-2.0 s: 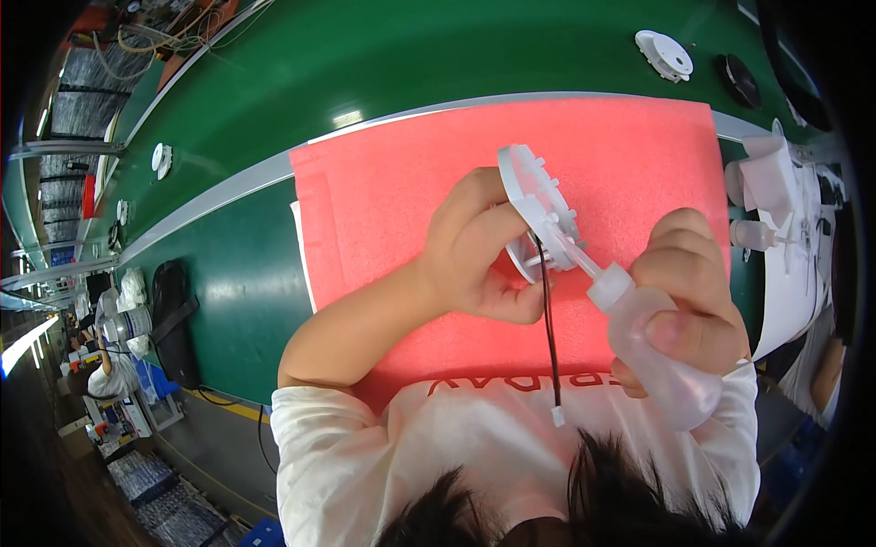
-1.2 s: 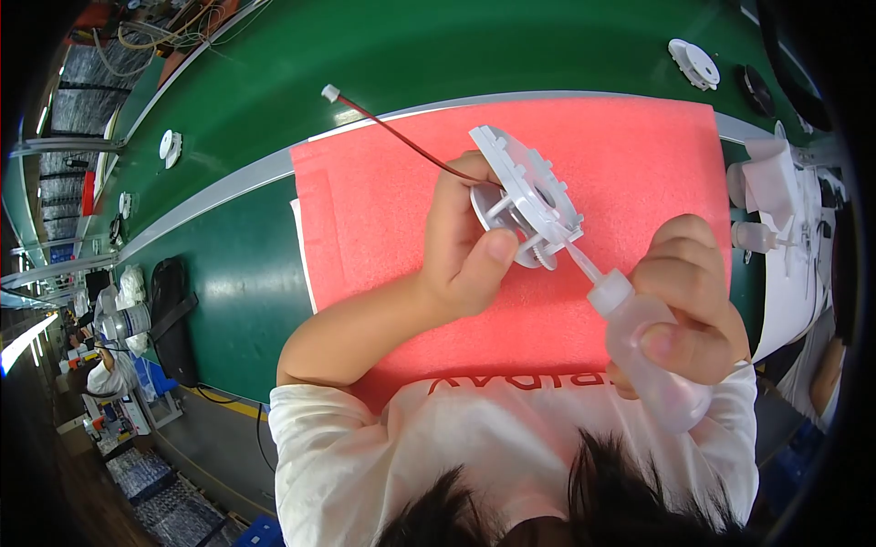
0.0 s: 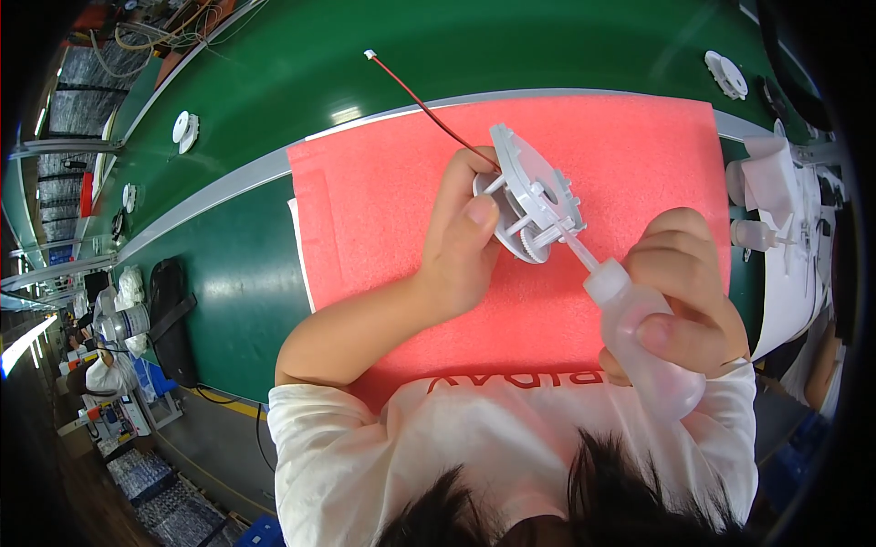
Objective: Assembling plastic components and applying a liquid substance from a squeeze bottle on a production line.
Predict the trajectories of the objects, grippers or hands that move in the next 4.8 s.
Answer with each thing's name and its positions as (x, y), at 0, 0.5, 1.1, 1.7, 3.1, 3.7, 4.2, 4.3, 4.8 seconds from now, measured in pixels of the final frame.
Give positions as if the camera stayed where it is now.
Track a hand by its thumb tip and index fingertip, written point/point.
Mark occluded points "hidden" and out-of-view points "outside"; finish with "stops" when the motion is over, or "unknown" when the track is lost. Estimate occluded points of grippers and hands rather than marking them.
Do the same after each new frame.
translucent squeeze bottle: (643, 339) (649, 349) (646, 346) (638, 349) (607, 133) (597, 130) (581, 121) (580, 124) (624, 141)
white plastic assembly with wire: (530, 194) (526, 193) (526, 196) (506, 186) (412, 78) (592, 31) stops
white plastic assembly with wire: (185, 131) (185, 131) (185, 131) (185, 131) (185, 131) (185, 131) (299, 33) (300, 28) outside
left hand: (484, 197)/(506, 160) (460, 153)/(518, 164) (457, 148)/(542, 167) (430, 137)/(539, 167) (392, 60)/(404, 61) (277, 40)/(284, 48) (251, 70)/(279, 60) (255, 66)/(289, 52) (372, 30)/(425, 37)
right hand: (602, 326)/(646, 328) (605, 338)/(651, 348) (611, 332)/(651, 336) (609, 336)/(622, 351) (638, 137)/(581, 104) (614, 107)/(563, 114) (597, 117)/(549, 101) (593, 123)/(547, 105) (633, 138)/(602, 121)

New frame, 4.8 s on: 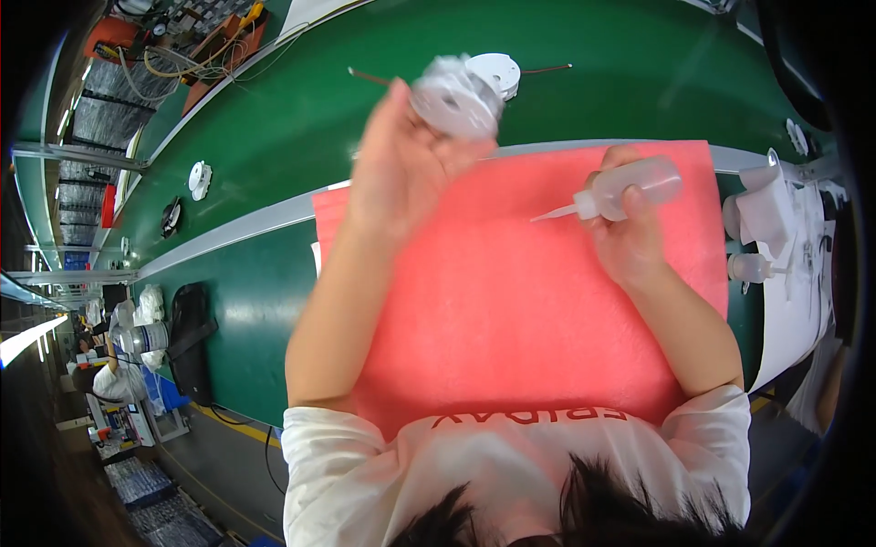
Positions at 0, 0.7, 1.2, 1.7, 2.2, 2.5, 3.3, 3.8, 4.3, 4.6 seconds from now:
translucent squeeze bottle: (630, 189) (658, 316) (633, 344) (619, 357) (612, 366) (607, 369) (560, 376) (499, 384) (470, 377) (458, 377)
white plastic assembly with wire: (456, 100) (525, 239) (530, 249) (524, 252) (506, 247) (496, 249) (435, 260) (381, 267) (372, 271) (354, 273)
left hand: (396, 84)/(445, 89) (541, 293)/(507, 246) (551, 308)/(525, 270) (542, 308)/(515, 268) (530, 305)/(484, 257) (522, 306)/(470, 254) (446, 281)/(425, 231) (375, 242)/(399, 228) (362, 237)/(396, 234) (339, 236)/(397, 231)
right hand: (637, 187)/(610, 169) (606, 384)/(654, 282) (584, 388)/(621, 322) (568, 378)/(604, 331) (569, 372)/(597, 340) (566, 385)/(596, 347) (522, 390)/(544, 360) (470, 415)/(487, 372) (448, 379)/(440, 366) (441, 375)/(428, 366)

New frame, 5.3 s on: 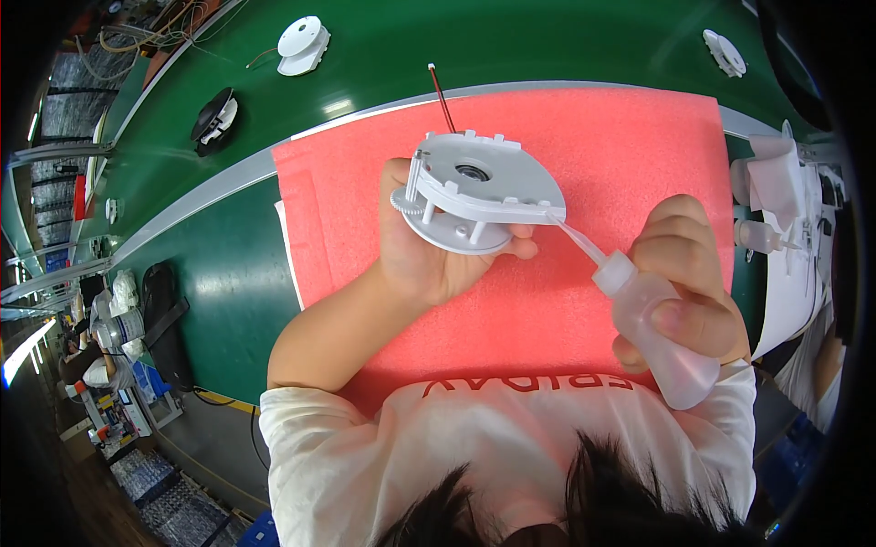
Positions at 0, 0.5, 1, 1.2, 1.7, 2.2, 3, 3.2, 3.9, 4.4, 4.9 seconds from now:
translucent squeeze bottle: (657, 330) (586, 170) (544, 163) (527, 165) (536, 160) (603, 190) (625, 344) (622, 334) (629, 338) (642, 335) (668, 331)
white plastic assembly with wire: (476, 190) (399, 111) (398, 44) stops
white plastic assembly with wire: (302, 45) (302, 45) (302, 45) (302, 45) (339, 27) (324, 98) (485, 193) (494, 196) (504, 189) (504, 180) (542, 180)
left hand: (408, 156)/(501, 152) (386, 78)/(385, 85) (395, 24)/(363, 5) (296, 32)/(291, 39) (308, 36)/(330, 29) (308, 74)/(346, 68) (516, 251)/(503, 201) (517, 250)/(514, 208) (521, 244)/(522, 195) (524, 233)/(491, 170) (529, 224)/(500, 135)
right hand: (595, 345)/(654, 314) (596, 165)/(561, 147) (542, 153)/(514, 154) (519, 158)/(495, 155) (534, 147)/(504, 148) (598, 197)/(568, 148) (561, 378)/(627, 316) (555, 361)/(619, 303) (573, 329)/(622, 318) (589, 327)/(641, 314) (606, 328)/(676, 311)

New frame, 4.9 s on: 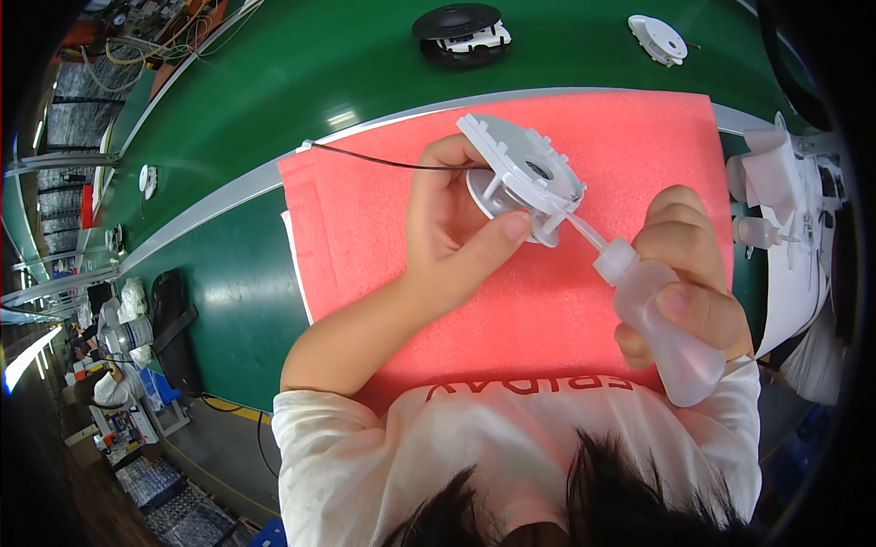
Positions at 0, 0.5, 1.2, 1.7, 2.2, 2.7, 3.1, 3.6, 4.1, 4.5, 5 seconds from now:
translucent squeeze bottle: (660, 323) (677, 325) (684, 314) (684, 310) (688, 312) (723, 213) (596, 142) (588, 124) (583, 122) (584, 119) (576, 128)
white plastic assembly with wire: (523, 179) (535, 174) (554, 181) (548, 169) (538, 165) (450, 81) (325, 82) (391, 59) stops
left hand: (520, 224)/(491, 141) (470, 167)/(500, 137) (472, 143)/(536, 147) (444, 133)/(545, 130) (429, 135)/(552, 137) (382, 73)/(431, 63) (387, 79)/(309, 62) (381, 94)/(323, 72) (373, 90)/(336, 71) (373, 89)/(339, 73) (370, 93)/(341, 77)
right hand: (601, 324)/(660, 299) (622, 355)/(692, 307) (623, 325)/(692, 294) (626, 320)/(685, 292) (633, 325)/(693, 290) (719, 257)/(700, 167) (609, 115)/(568, 128) (613, 100)/(564, 109) (607, 109)/(554, 105) (599, 107)/(548, 101) (588, 120)/(544, 110)

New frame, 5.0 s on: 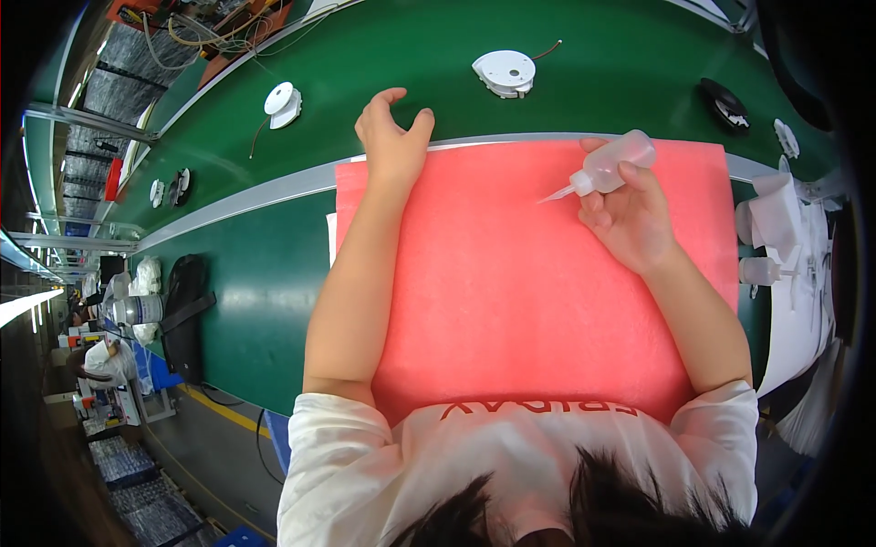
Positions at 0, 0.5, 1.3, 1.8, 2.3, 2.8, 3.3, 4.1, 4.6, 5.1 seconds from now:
translucent squeeze bottle: (613, 163) (581, 190) (558, 175) (563, 192) (563, 179) (616, 195) (636, 361) (570, 395) (551, 405) (524, 418)
white plastic assembly with wire: (282, 104) (287, 104) (315, 86) (302, 92) (297, 81) (420, 169) (478, 233) (479, 260) (453, 266) (413, 269)
left hand: (425, 113)/(398, 93) (273, 119)/(285, 105) (268, 122)/(296, 103) (270, 130)/(285, 111) (264, 108)/(288, 86) (374, 152)/(407, 143) (510, 296)/(498, 237) (496, 310)/(504, 276) (485, 319)/(480, 274) (456, 318)/(426, 253)
right hand: (625, 156)/(586, 145) (584, 179)/(558, 177) (554, 167)/(530, 171) (565, 181)/(540, 178) (569, 169)/(541, 178) (633, 188)/(586, 173) (588, 425)/(642, 333) (521, 423)/(550, 376) (513, 409)/(515, 390) (496, 412)/(483, 408)

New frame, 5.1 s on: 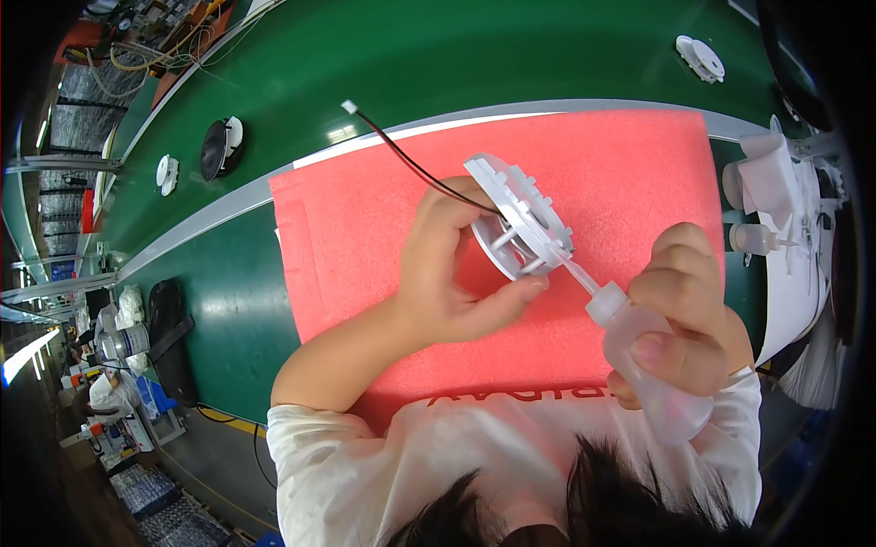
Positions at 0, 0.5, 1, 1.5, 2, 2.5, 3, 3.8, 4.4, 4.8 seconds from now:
translucent squeeze bottle: (650, 361) (633, 382) (611, 407) (588, 409) (572, 417) (573, 418) (603, 206) (521, 200) (521, 196) (509, 193)
white plastic assembly with wire: (519, 217) (496, 232) (468, 253) (453, 255) (411, 258) (397, 250) (375, 225) (408, 87) stops
white plastic assembly with wire: (167, 174) (167, 174) (167, 174) (167, 174) (167, 174) (167, 174) (167, 174) (167, 174) (227, 127) (230, 114)
left hand: (534, 278)/(507, 205) (499, 290)/(475, 204) (411, 247)/(450, 208) (379, 209)/(461, 199) (336, 208)/(440, 196) (324, 207)/(429, 185) (328, 201)/(369, 180) (209, 74)/(235, 53) (189, 156)/(216, 141) (195, 151)/(232, 125)
right hand: (598, 369)/(639, 352) (584, 386)/(626, 378) (560, 421)/(604, 419) (545, 398)/(566, 418) (536, 406)/(548, 437) (530, 410)/(548, 439) (613, 213)/(569, 173) (561, 151)/(495, 198) (553, 149)/(498, 192) (540, 148)/(487, 190)

